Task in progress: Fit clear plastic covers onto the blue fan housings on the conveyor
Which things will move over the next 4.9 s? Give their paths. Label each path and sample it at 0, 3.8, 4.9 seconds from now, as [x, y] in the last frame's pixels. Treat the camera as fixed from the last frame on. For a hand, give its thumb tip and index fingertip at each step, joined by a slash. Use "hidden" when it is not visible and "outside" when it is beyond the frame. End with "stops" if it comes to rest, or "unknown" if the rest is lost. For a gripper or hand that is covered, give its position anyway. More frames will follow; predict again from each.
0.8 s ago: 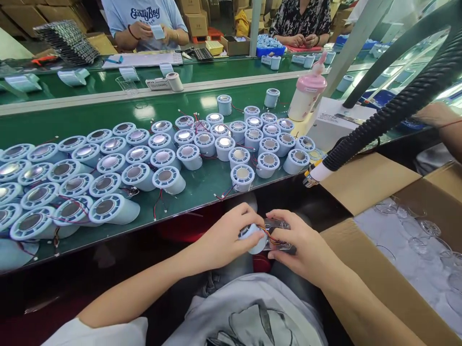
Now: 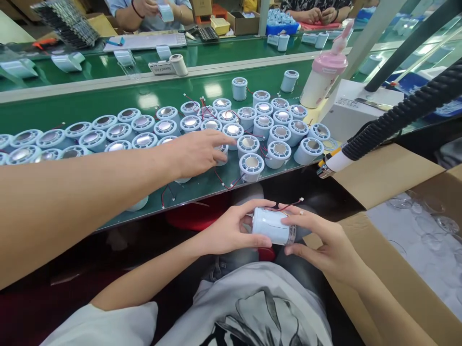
blue fan housing: hidden [195, 218] [251, 235]
left hand: [274, 248]/[277, 206] [189, 191]/[208, 200] [256, 259]/[256, 214]

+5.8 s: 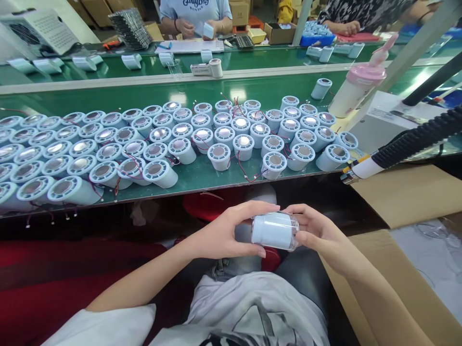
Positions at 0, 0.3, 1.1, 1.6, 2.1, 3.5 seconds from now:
blue fan housing: [272, 231] [273, 232] [281, 216] [326, 184] [311, 199] [318, 229]
clear plastic cover: [282, 232] [282, 233] [288, 218] [330, 188] [330, 210] [323, 231]
left hand: [269, 261]/[280, 209] [268, 262]/[281, 212] [280, 236]/[285, 190] [328, 190]/[332, 164] [310, 209]/[326, 196] [313, 251]/[325, 205]
right hand: [292, 233]/[283, 216] [290, 218]/[283, 221] [306, 215]/[292, 204] [346, 191]/[333, 186] [349, 200]/[329, 196] [329, 247]/[324, 215]

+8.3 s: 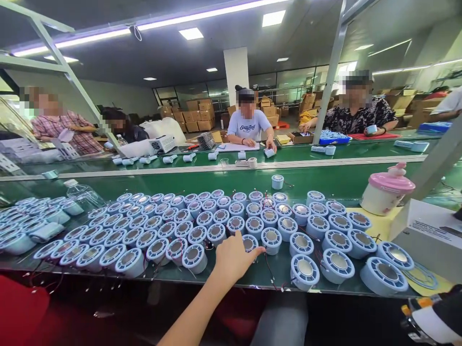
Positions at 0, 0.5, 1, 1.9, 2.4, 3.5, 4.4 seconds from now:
blue fan housing: [249, 247] [243, 280] outside outside outside outside outside
left hand: [261, 247]/[243, 242] [238, 263]/[246, 265] [331, 335]/outside outside/[358, 336] outside outside outside

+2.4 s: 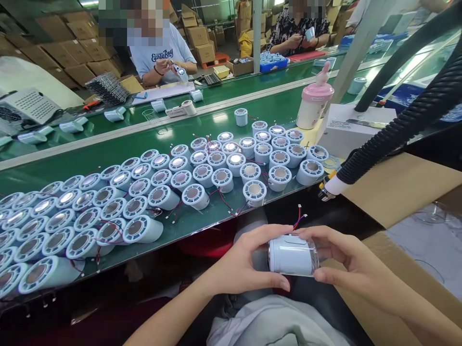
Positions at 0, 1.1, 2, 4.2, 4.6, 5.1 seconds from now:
blue fan housing: [291, 256] [295, 263] [296, 263] [204, 118] stops
clear plastic cover: [301, 258] [305, 264] [301, 264] [204, 121] stops
blue fan housing: [195, 196] [195, 196] [195, 196] [222, 250] [259, 244] [274, 244]
clear plastic cover: hidden hidden hidden [303, 249] [286, 244] [288, 246]
left hand: [294, 298]/[294, 230] [293, 303]/[300, 236] [294, 309]/[292, 232] [217, 215]/[236, 230] [274, 248]/[274, 233] [288, 275]/[287, 227]
right hand: [311, 271]/[297, 239] [306, 232]/[298, 258] [314, 282]/[299, 242] [311, 256]/[293, 237] [287, 256]/[282, 257] [295, 232]/[302, 252]

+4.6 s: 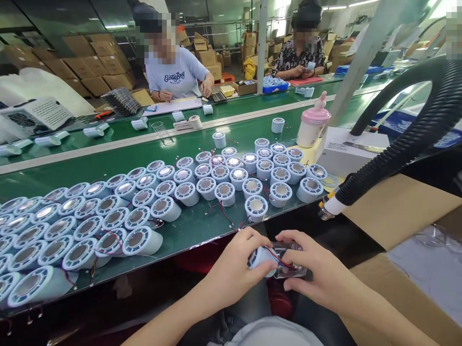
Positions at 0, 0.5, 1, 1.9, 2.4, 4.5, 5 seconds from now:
blue fan housing: [263, 261] [277, 262] [283, 263] [288, 273] [289, 276] hidden [237, 149]
clear plastic cover: [289, 262] [291, 265] [294, 266] [298, 274] [299, 278] hidden [237, 150]
left hand: [277, 266]/[277, 250] [291, 297]/[290, 245] [288, 298]/[284, 240] [289, 316]/[295, 252] [286, 319]/[296, 252] unknown
right hand: [290, 275]/[285, 276] [298, 251]/[305, 272] [303, 286]/[291, 255] [305, 255]/[296, 258] [298, 245]/[291, 276] unknown

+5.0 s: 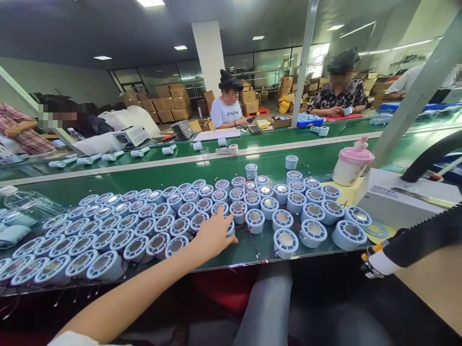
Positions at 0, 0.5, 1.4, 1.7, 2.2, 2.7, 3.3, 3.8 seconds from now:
blue fan housing: [227, 229] [266, 298] [318, 322] [318, 317] [322, 328] [326, 333] [325, 334] [328, 339]
clear plastic cover: hidden hidden [332, 330] [331, 326] [334, 335] [339, 343] [336, 341] [334, 343]
left hand: [237, 238]/[232, 223] [268, 259]/[276, 287] outside/[326, 299] outside/[321, 291] outside/[325, 298] outside/[334, 307] outside/[327, 307] outside/[327, 299]

